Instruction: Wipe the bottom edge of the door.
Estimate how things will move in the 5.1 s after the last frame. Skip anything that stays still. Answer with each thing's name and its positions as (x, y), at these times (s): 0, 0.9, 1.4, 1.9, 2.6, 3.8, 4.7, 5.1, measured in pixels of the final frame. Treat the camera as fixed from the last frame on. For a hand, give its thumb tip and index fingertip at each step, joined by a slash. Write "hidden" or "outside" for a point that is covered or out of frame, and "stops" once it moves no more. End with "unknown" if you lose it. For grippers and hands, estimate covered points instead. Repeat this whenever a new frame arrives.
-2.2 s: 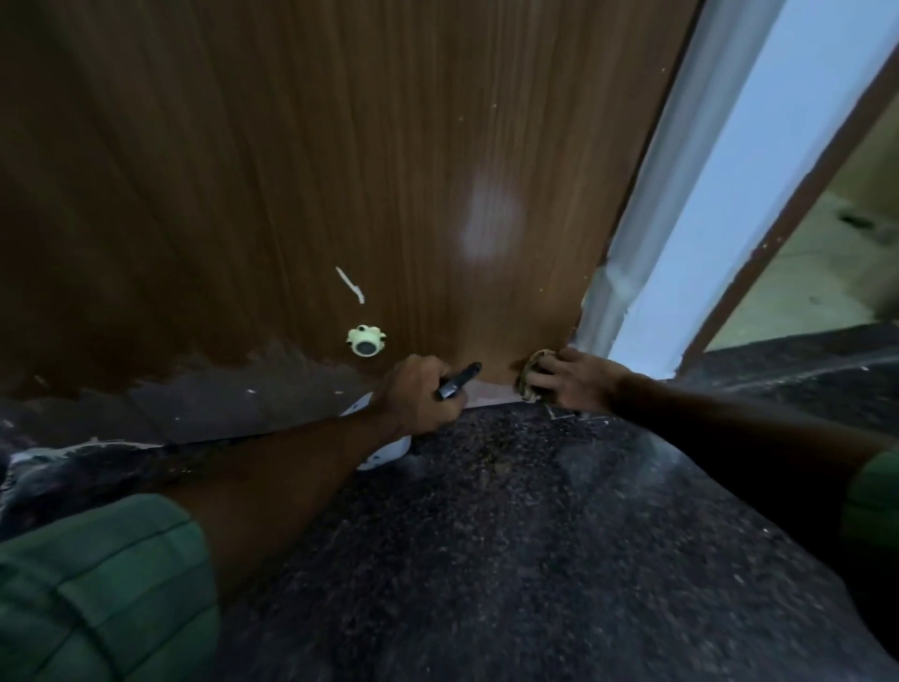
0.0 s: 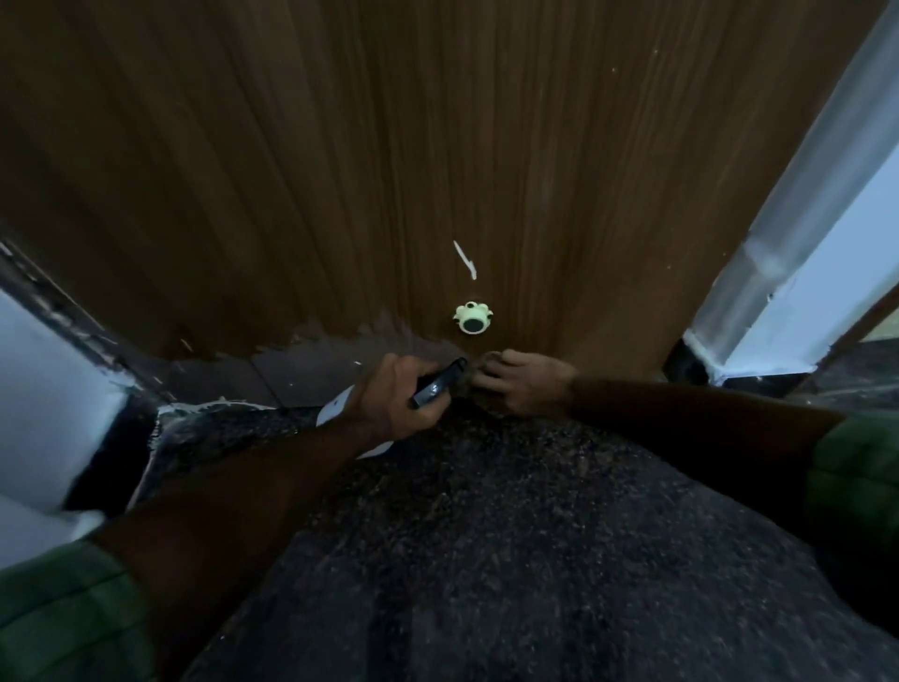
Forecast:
white spray bottle with black nozzle: (362, 422) (259, 447) (242, 451) (209, 449) (197, 472) (154, 507) (114, 513) (81, 474)
brownish rag: (482, 382) (398, 366) (424, 380) (347, 378) (301, 364) (266, 407) (187, 398) (150, 398)
left hand: (445, 389)/(430, 396) (327, 368)/(297, 391) (357, 426)/(333, 397) (297, 381)/(265, 400) (260, 378)/(230, 402) (198, 406)/(169, 441) (118, 404)/(127, 427) (52, 359)/(76, 385)
right hand: (496, 396)/(479, 383) (427, 373)/(429, 364) (455, 384)/(470, 376) (380, 385)/(375, 375) (325, 372)/(316, 360) (303, 420)/(291, 409) (217, 396)/(203, 384) (177, 398)/(146, 383)

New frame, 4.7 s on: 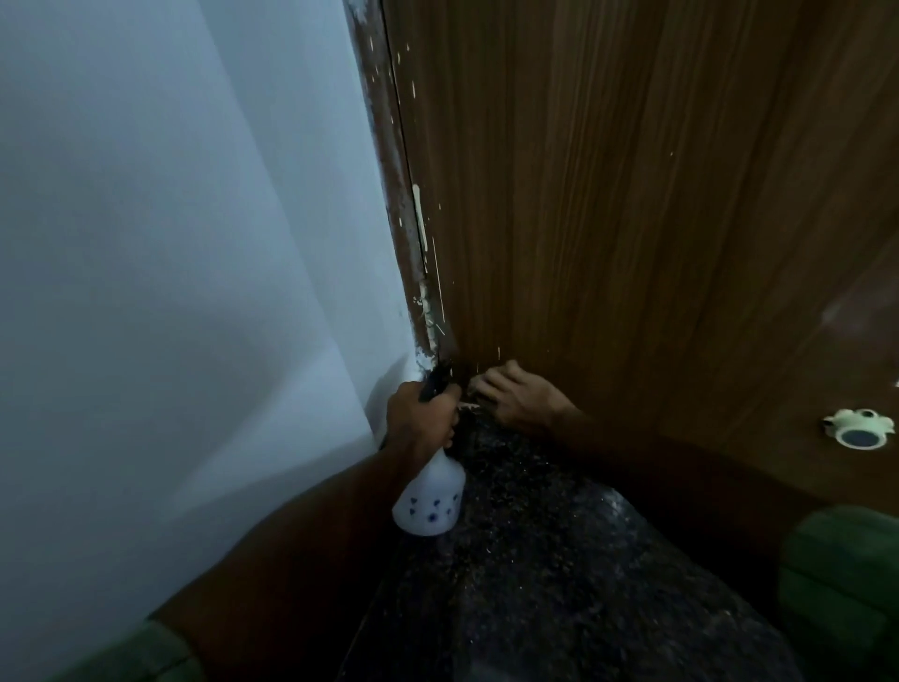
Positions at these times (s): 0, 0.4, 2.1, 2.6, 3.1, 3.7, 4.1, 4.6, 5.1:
white spray bottle with black nozzle: (430, 485) (420, 441) (656, 489) (731, 485) (738, 483) (774, 470) outside hidden hidden
brownish rag: (473, 398) (453, 389) (807, 475) (868, 453) outside (872, 451) outside hidden hidden
left hand: (452, 391)/(456, 414) (428, 340)/(436, 367) (776, 436)/(734, 449) (855, 418)/(835, 438) (868, 413)/(819, 431) (888, 378)/(866, 406) outside unknown
right hand: (500, 406)/(487, 389) (474, 397)/(451, 374) (848, 526)/(827, 500) unknown

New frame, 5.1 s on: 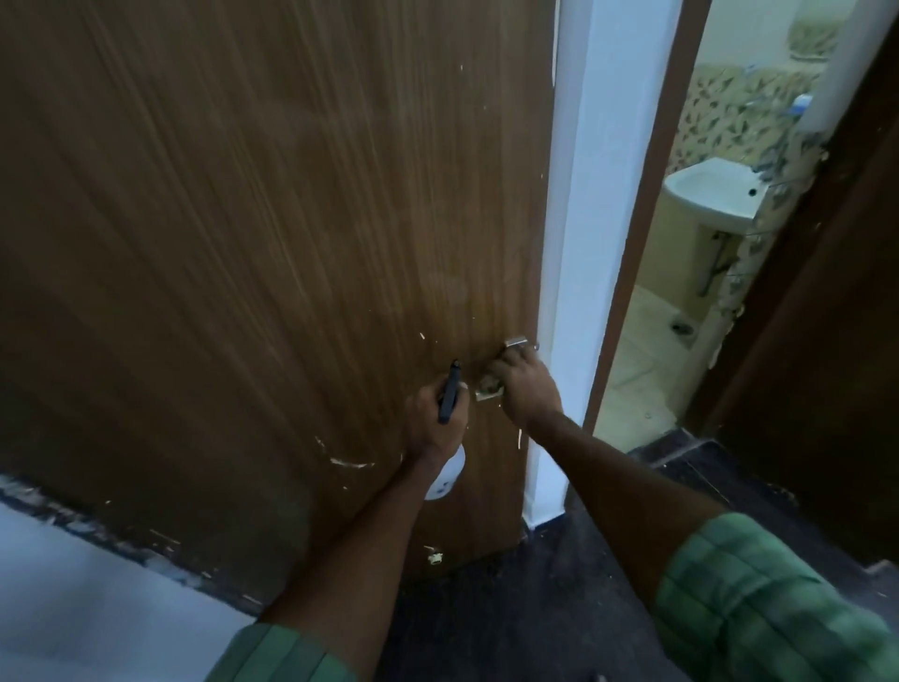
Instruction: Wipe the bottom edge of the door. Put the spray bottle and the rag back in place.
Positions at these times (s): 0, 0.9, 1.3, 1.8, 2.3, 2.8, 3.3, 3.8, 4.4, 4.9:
white spray bottle with black nozzle: (447, 467) (501, 469) (572, 531) (653, 514) (697, 599) outside outside outside outside outside
brownish rag: (490, 378) (517, 410) (594, 415) (598, 449) (623, 544) (581, 678) outside outside outside outside
brown wooden door: (309, 267) (391, 277) (420, 312) (447, 332) (490, 469) (350, 650) outside outside outside outside
left hand: (462, 384)/(458, 408) (496, 386)/(498, 407) (552, 443)/(558, 469) (608, 455)/(612, 467) (627, 580)/(647, 591) outside outside outside outside outside
right hand: (497, 387)/(493, 372) (515, 411)/(506, 415) (606, 405)/(601, 411) (593, 445)/(573, 434) (630, 553)/(600, 550) (574, 665)/(568, 673) outside outside outside outside

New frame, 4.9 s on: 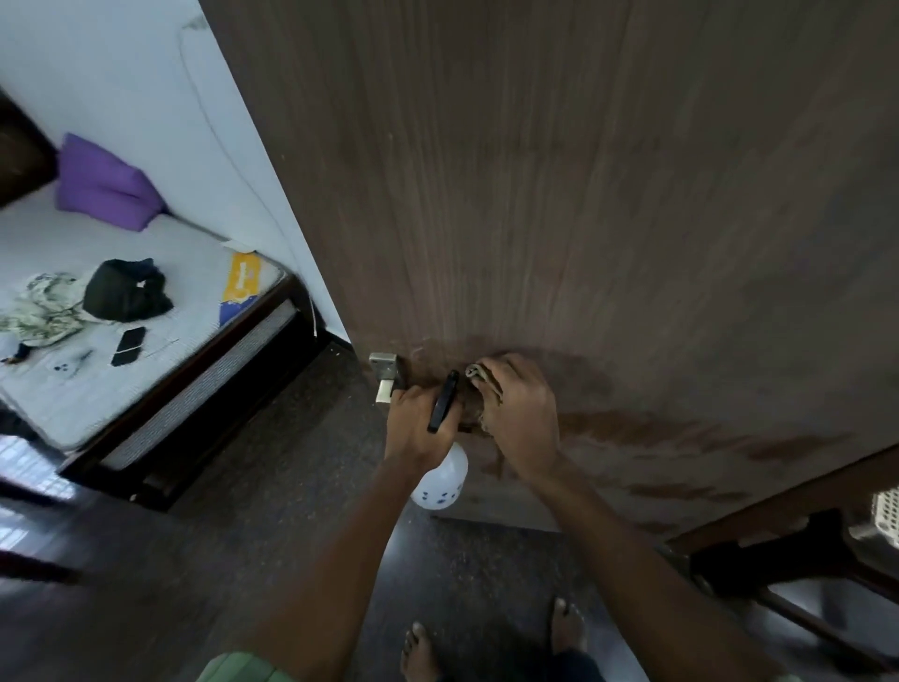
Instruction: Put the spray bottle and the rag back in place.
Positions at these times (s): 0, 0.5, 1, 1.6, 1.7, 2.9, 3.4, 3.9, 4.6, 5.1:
white spray bottle with black nozzle: (440, 472) (482, 570) outside outside outside outside outside outside outside outside
brownish rag: (480, 380) (497, 491) (619, 665) outside outside outside outside outside outside outside
brown wooden door: (576, 253) (546, 300) (591, 403) (727, 603) (762, 660) outside (406, 448) stops
left hand: (456, 396)/(448, 417) (473, 481)/(468, 490) (535, 658)/(512, 653) outside outside outside outside outside outside outside
right hand: (485, 382)/(486, 367) (511, 487)/(497, 476) (630, 650)/(618, 653) outside outside outside outside outside outside outside

